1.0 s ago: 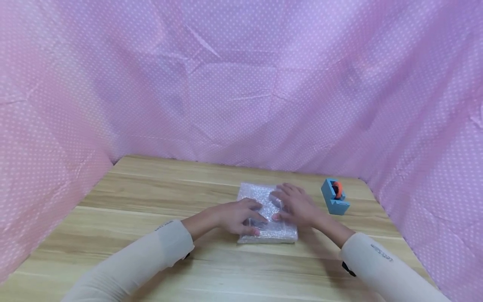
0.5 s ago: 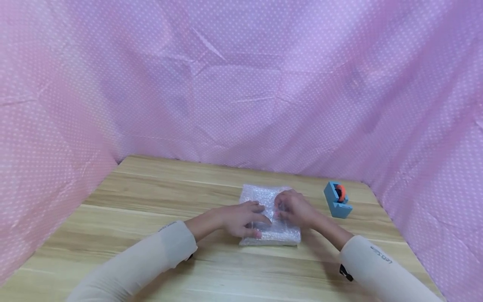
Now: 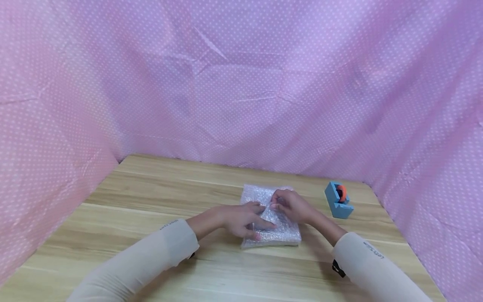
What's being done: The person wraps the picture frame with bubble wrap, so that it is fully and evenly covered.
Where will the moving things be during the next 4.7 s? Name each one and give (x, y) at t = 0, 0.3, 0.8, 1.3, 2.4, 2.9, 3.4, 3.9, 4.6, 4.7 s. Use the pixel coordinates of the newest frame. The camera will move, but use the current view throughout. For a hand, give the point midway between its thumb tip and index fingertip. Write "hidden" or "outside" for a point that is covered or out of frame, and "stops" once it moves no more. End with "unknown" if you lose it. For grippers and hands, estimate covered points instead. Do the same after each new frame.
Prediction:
right hand: (271, 209) (271, 209) (272, 210) (272, 211) (273, 215) (276, 202) (317, 189) (346, 197) (351, 205) (350, 206)

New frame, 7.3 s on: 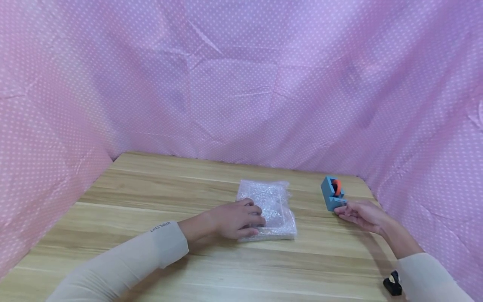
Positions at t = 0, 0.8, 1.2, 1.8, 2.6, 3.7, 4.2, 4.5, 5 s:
strip of clear tape: (340, 206) (341, 208) (341, 208) (336, 216) (291, 203) (267, 202) (262, 206) stops
right hand: (344, 213) (347, 217) (346, 217) (339, 221) (295, 209) (270, 207) stops

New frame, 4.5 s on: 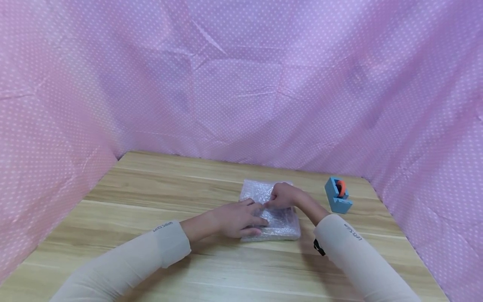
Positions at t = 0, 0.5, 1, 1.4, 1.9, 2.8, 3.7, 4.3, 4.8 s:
right hand: (271, 209) (272, 207) (276, 200) (278, 201) (277, 201) (280, 201) (276, 200) (281, 200) (274, 202)

